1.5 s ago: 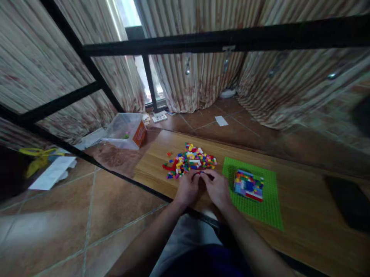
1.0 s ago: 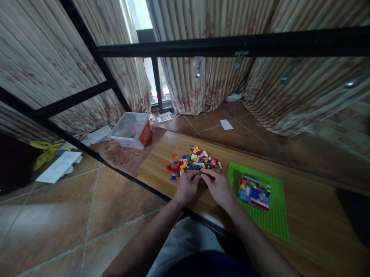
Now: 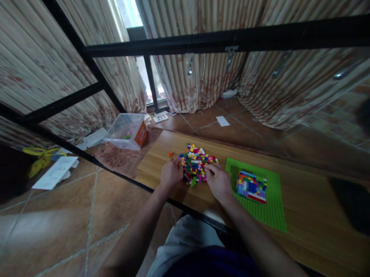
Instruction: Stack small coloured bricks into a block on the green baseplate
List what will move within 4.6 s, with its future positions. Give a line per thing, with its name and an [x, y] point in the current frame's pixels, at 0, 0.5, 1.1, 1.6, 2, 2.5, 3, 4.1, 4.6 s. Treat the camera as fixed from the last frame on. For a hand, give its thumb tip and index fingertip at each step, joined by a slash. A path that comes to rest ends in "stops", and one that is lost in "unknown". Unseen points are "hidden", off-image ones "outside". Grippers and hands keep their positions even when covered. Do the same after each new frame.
left hand: [180, 165]/[183, 161] [178, 165]/[181, 164] [241, 184]/[243, 183] [244, 182]/[244, 181] [247, 185]/[243, 182] [245, 186]/[244, 183] [247, 190]/[246, 179] [242, 187]/[245, 174] [246, 170]/[249, 162]
right hand: [206, 169]/[201, 169] [213, 181]/[207, 180] [265, 198]/[265, 189] [274, 202]/[268, 197] [271, 203]/[264, 197] [269, 191]/[262, 184] [262, 190]/[255, 181] [286, 209]/[281, 197] [283, 218]/[282, 207]

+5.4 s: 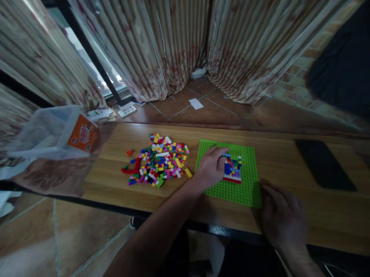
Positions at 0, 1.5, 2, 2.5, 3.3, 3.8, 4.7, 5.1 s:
lime green brick: [160, 182] [160, 182] [160, 182] [160, 182] [160, 182] [183, 178] [231, 168] [227, 167]
left hand: [223, 157]/[231, 151] [218, 172]/[223, 153] [216, 169]/[221, 151] [215, 169]/[221, 151] [149, 127]/[151, 126] [152, 131]/[152, 131] [198, 150]/[201, 147] [204, 155]/[209, 152]
right hand: [266, 198]/[259, 186] [225, 170]/[222, 153] unknown

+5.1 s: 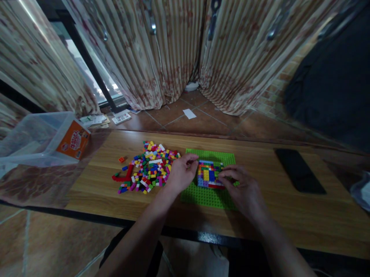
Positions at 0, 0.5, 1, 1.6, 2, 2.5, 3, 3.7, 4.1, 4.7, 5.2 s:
long white brick: [155, 162] [155, 162] [155, 162] [155, 162] [155, 162] hidden hidden [195, 163] [213, 171] [241, 163] [231, 178]
left hand: [196, 162]/[201, 159] [197, 163]/[201, 160] [197, 164]/[201, 161] [197, 164]/[202, 162] [195, 162]/[200, 159] [169, 154]/[176, 149] [153, 165]/[160, 163] [198, 165]/[196, 165] [214, 173]/[211, 172] [203, 167]/[202, 167] [199, 168]/[202, 169]
right hand: [220, 175]/[218, 178] [219, 173]/[218, 173] [219, 165]/[219, 161] [216, 166]/[216, 162] [233, 159]/[223, 161] [205, 183]/[210, 163] [212, 178]/[214, 162] [224, 162]/[221, 158] [210, 168]/[209, 166] [237, 159]/[237, 158] [225, 168]/[227, 168]

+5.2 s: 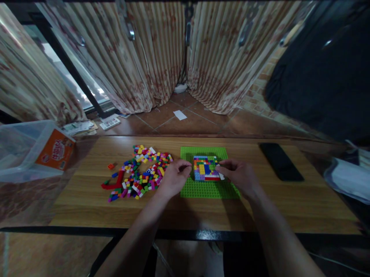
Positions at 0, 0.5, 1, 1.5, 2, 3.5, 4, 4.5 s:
left hand: [190, 168]/[193, 169] [191, 169]/[194, 169] [191, 169]/[195, 170] [184, 165]/[188, 164] [177, 166]/[183, 163] [149, 157]/[156, 154] [191, 165]/[191, 166] [197, 169]/[195, 172]
right hand: [215, 166]/[217, 165] [210, 166]/[216, 163] [208, 168]/[214, 162] [224, 152]/[225, 162] [218, 158]/[216, 159] [217, 161]/[217, 161] [195, 167]/[194, 162] [194, 168]/[194, 162]

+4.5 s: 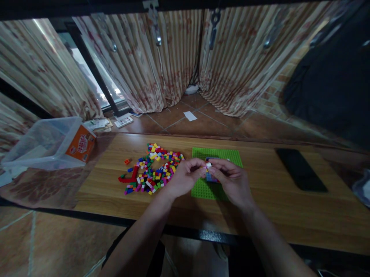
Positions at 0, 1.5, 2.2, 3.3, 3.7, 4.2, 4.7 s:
short white brick: [209, 165] [220, 163] hidden [207, 166] [210, 170] stops
left hand: [211, 170]/[208, 173] [191, 165]/[194, 166] [196, 173]/[204, 169] [208, 169]/[209, 174] [207, 170]/[210, 172] stops
right hand: [208, 168]/[207, 162] [223, 166]/[219, 163] [208, 171]/[207, 172] [211, 172]/[210, 173] [213, 171]/[211, 162] [212, 173]/[209, 163] [213, 171]/[208, 163]

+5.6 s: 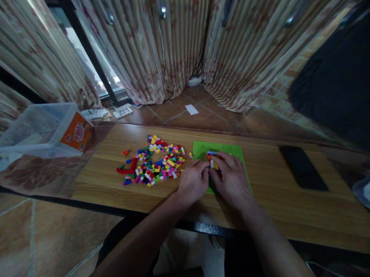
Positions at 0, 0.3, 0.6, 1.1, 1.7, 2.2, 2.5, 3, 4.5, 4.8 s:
small yellow brick: hidden hidden hidden hidden hidden hidden [195, 159] [207, 163] hidden [210, 166]
left hand: [206, 168]/[212, 169] [207, 169]/[212, 168] [208, 169]/[212, 168] [208, 172]/[211, 169] [165, 162]/[174, 161] [168, 161]/[171, 163] [191, 164]/[194, 164] [207, 168]/[209, 165] [211, 168]/[208, 150] [171, 150]/[174, 151]
right hand: [211, 168]/[209, 158] [214, 168]/[210, 159] [214, 168]/[209, 163] [214, 166]/[209, 164] [214, 167]/[211, 164] [214, 166]/[211, 164] [224, 160]/[219, 158] [225, 159]/[221, 159] [221, 170]/[209, 164] [221, 168]/[211, 164]

